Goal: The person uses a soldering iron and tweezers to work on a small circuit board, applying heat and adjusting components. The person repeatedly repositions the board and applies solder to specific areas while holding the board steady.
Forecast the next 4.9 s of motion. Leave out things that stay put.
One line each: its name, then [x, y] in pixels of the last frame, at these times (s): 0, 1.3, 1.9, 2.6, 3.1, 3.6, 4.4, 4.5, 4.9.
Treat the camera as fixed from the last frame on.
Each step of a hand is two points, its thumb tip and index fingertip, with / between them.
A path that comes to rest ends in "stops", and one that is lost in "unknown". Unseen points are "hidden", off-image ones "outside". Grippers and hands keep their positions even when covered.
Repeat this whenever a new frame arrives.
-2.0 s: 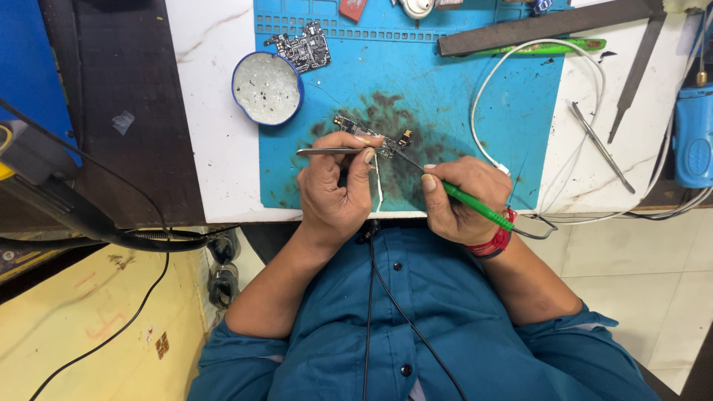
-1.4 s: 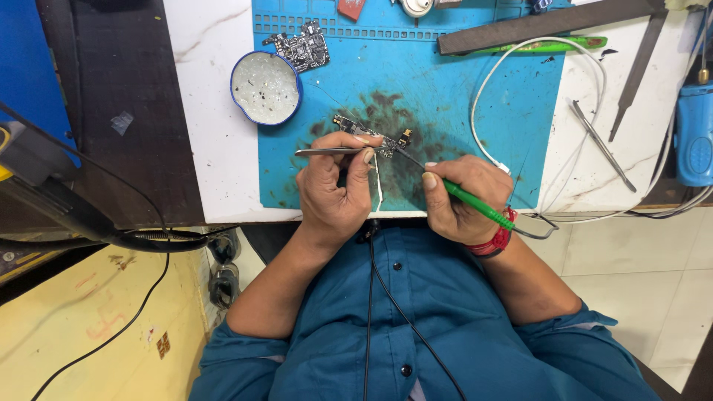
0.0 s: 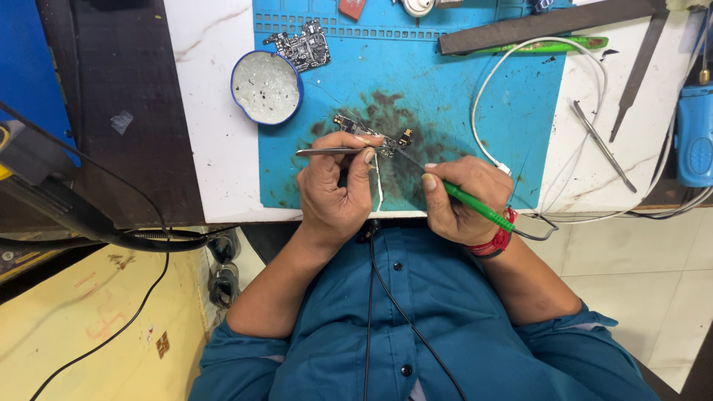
green soldering iron: [459, 193] [431, 177] [463, 198] [457, 196] [458, 194] [438, 184] [465, 176] [468, 175] [452, 181]
metal tweezers: [338, 150] [329, 150] [337, 148] [340, 149] [340, 151] [335, 152] [329, 147] [327, 147] [315, 148]
narrow phone circuit board: [371, 135] [391, 122] [389, 119] [385, 117] [385, 115] [387, 117] [388, 135] stops
left hand: [368, 150]/[359, 139] [363, 152]/[348, 136] [369, 150]/[359, 140] [371, 150]/[361, 140] [371, 149]/[361, 141] [368, 152]/[357, 142] [361, 148]/[352, 138] [361, 149]/[352, 139] [348, 145]/[337, 134]
right hand: [429, 170]/[433, 167] [406, 169]/[411, 138] [443, 180]/[456, 176] [434, 179]/[443, 177] [434, 177]/[444, 176] [417, 174]/[420, 148] [439, 164]/[448, 155] [438, 163]/[447, 159] [415, 163]/[424, 143]

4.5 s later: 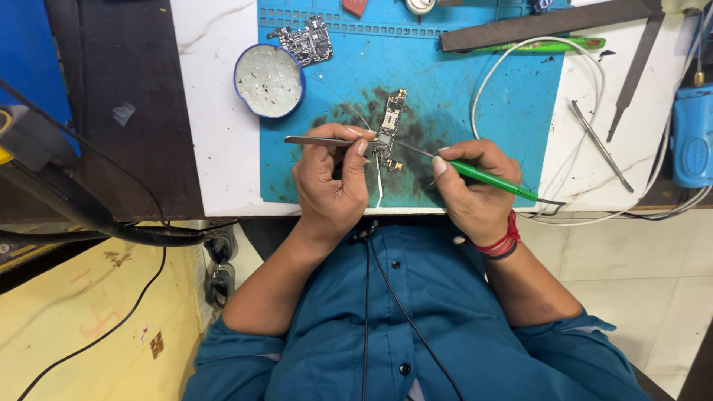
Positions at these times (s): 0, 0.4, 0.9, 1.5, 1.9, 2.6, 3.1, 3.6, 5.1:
green soldering iron: [468, 170] [452, 176] [415, 161] [434, 163] [463, 170] [454, 173] stops
metal tweezers: [330, 141] [317, 142] [295, 157] [332, 146] [328, 143] [334, 148] stops
narrow phone circuit board: [388, 129] [388, 128] [380, 130] [398, 140] [391, 138] stops
left hand: [363, 144]/[354, 133] [351, 140]/[340, 129] [324, 152]/[305, 140] [367, 147]/[354, 130] [360, 141]/[348, 128] [367, 140]/[358, 133] stops
right hand: [439, 159]/[448, 155] [416, 158]/[425, 138] [403, 153]/[395, 123] [422, 153]/[417, 130] [435, 147]/[438, 122] [430, 155]/[442, 154] [427, 154]/[439, 152] stops

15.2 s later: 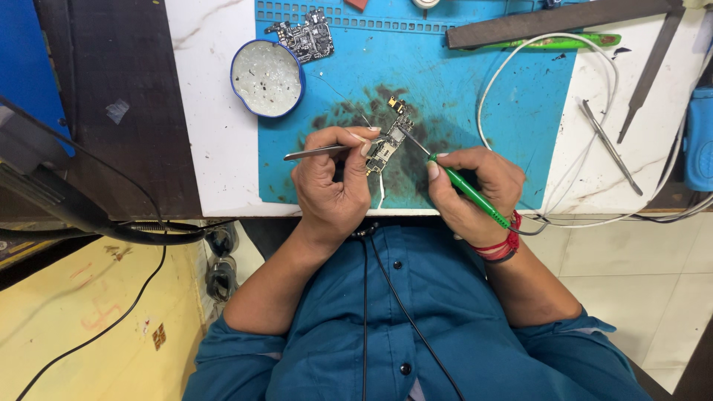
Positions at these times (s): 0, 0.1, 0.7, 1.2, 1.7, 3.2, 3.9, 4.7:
metal tweezers: [333, 148] [333, 148] [331, 147] [330, 148] [319, 162] [237, 138] [231, 140] [335, 159]
left hand: [365, 142]/[355, 136] [365, 142]/[355, 136] [364, 141]/[354, 135] [364, 142]/[354, 136] [351, 153]/[343, 135] [257, 124]/[247, 115] [250, 127]/[242, 120] [364, 149]/[361, 140]

